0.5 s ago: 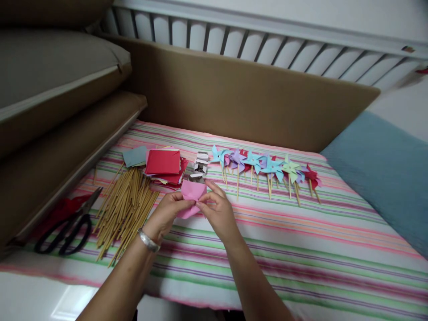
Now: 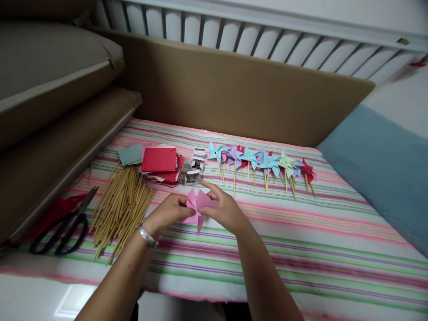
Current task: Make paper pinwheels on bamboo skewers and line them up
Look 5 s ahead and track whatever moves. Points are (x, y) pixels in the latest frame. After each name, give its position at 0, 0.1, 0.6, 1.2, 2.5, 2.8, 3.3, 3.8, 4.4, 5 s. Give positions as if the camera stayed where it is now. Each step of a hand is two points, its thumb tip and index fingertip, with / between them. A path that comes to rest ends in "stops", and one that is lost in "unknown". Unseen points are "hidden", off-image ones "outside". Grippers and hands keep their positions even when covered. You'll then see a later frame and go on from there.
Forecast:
pink paper pinwheel: (199, 209) (201, 210) (200, 210) (199, 198) (190, 196) (189, 196) (198, 204) (203, 209) (198, 197) (173, 188)
left hand: (198, 211)/(194, 215) (199, 213)/(194, 217) (199, 211)/(195, 210) (201, 197)/(200, 194) (194, 196)/(193, 196) (194, 195)/(193, 196) (197, 207)/(197, 204) (202, 210)/(200, 198) (201, 196)/(199, 195) (175, 186)/(171, 186)
right hand: (201, 209)/(200, 181) (202, 210)/(198, 184) (199, 210)/(196, 185) (199, 194)/(205, 178) (195, 197)/(194, 197) (195, 197)/(195, 197) (204, 201)/(204, 180) (205, 208)/(199, 192) (201, 194)/(204, 184) (192, 204)/(187, 191)

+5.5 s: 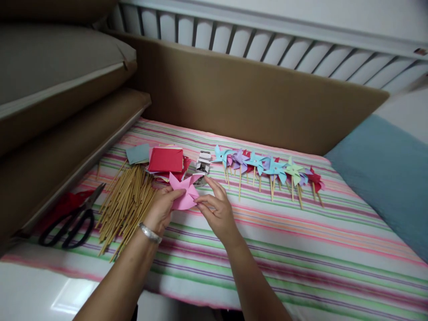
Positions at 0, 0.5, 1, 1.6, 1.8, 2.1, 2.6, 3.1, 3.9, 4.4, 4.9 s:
pink paper pinwheel: (185, 191) (193, 194) (194, 198) (194, 197) (191, 193) (126, 164) (140, 175) (142, 178) (147, 180) stops
left hand: (189, 190)/(187, 188) (198, 195)/(197, 194) (201, 197)/(200, 196) (202, 197)/(201, 198) (196, 193)/(194, 192) (128, 168)/(123, 170) (140, 176)/(139, 172) (143, 178)/(144, 174) (149, 178)/(149, 175) stops
right hand: (199, 202)/(195, 203) (200, 198)/(200, 201) (200, 199)/(201, 202) (202, 199)/(202, 202) (205, 196)/(203, 197) (210, 194)/(208, 195) (194, 181)/(195, 183) (192, 179)/(197, 178) (191, 179)/(196, 177) (191, 178)/(195, 177) (196, 178)/(192, 178)

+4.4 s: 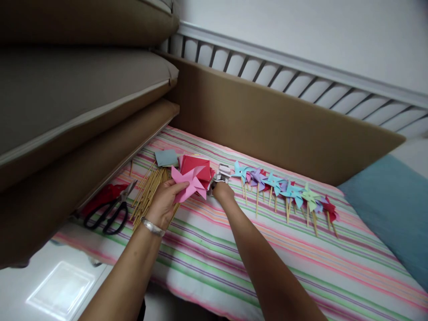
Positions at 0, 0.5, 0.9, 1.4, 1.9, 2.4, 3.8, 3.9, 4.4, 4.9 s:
pink paper pinwheel: (189, 182) (192, 182) (192, 182) (199, 187) (201, 187) (200, 188) (229, 202) (232, 202) (231, 206) (231, 207)
small metal pin: hidden (214, 185) (216, 218) (216, 224) (213, 219) (214, 219) hidden hidden hidden hidden
left hand: (193, 182)/(191, 179) (195, 183)/(191, 180) (195, 184)/(192, 181) (203, 187)/(199, 183) (204, 189)/(201, 186) (203, 189)/(200, 184) (234, 203)/(231, 199) (237, 204)/(235, 199) (237, 207)/(235, 204) (238, 207)/(236, 204)
right hand: (212, 188)/(215, 187) (218, 188)/(214, 188) (220, 214)/(214, 214) (220, 227)/(215, 225) (218, 219)/(211, 220) (222, 214)/(215, 213) (241, 211)/(237, 210) stops

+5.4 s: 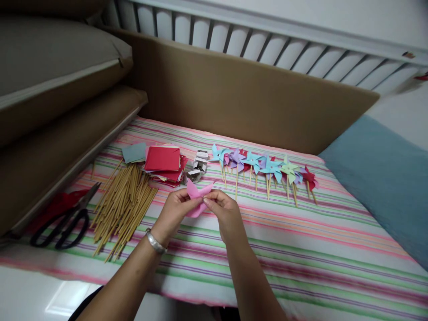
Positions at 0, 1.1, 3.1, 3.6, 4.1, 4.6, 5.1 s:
pink paper pinwheel: (198, 198) (200, 199) (219, 226) (203, 230) (163, 208) (211, 210) (212, 209)
bamboo skewer: hidden hidden hidden hidden (185, 191) (215, 196) (211, 198)
left hand: (204, 198)/(205, 194) (207, 199)/(204, 196) (211, 226)/(206, 225) (200, 227)/(203, 224) (161, 204)/(160, 205) (205, 205)/(207, 208) (208, 204)/(209, 203)

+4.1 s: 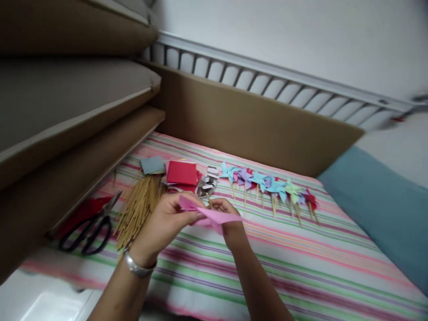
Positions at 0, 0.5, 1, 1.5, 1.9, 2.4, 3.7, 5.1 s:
pink paper pinwheel: (209, 217) (237, 223) (240, 222) (236, 219) stops
bamboo skewer: (211, 204) (237, 210) (236, 212) (234, 212) stops
left hand: (207, 213)/(207, 214) (232, 218)/(233, 221) (236, 217)/(237, 216) (233, 214)/(233, 214) (234, 214)/(233, 215) (230, 213)/(229, 213) (229, 215)/(233, 215) (227, 213)/(229, 213)
right hand: (216, 207)/(215, 203) (240, 210)/(237, 212) (237, 213)/(237, 214) (235, 213)/(234, 214) (235, 214)/(235, 214) (233, 217)/(232, 213) stops

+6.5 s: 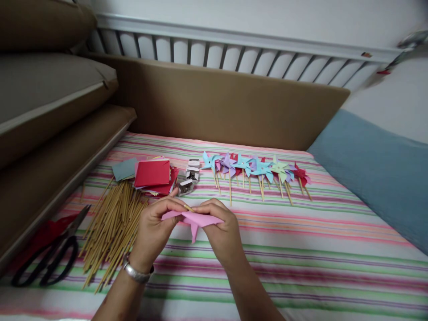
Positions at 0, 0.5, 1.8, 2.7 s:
pink paper pinwheel: (193, 219) (193, 218) (174, 198) (175, 199)
left hand: (183, 212)/(187, 214) (184, 211)/(186, 212) (178, 198)/(171, 190) (175, 200)/(173, 195)

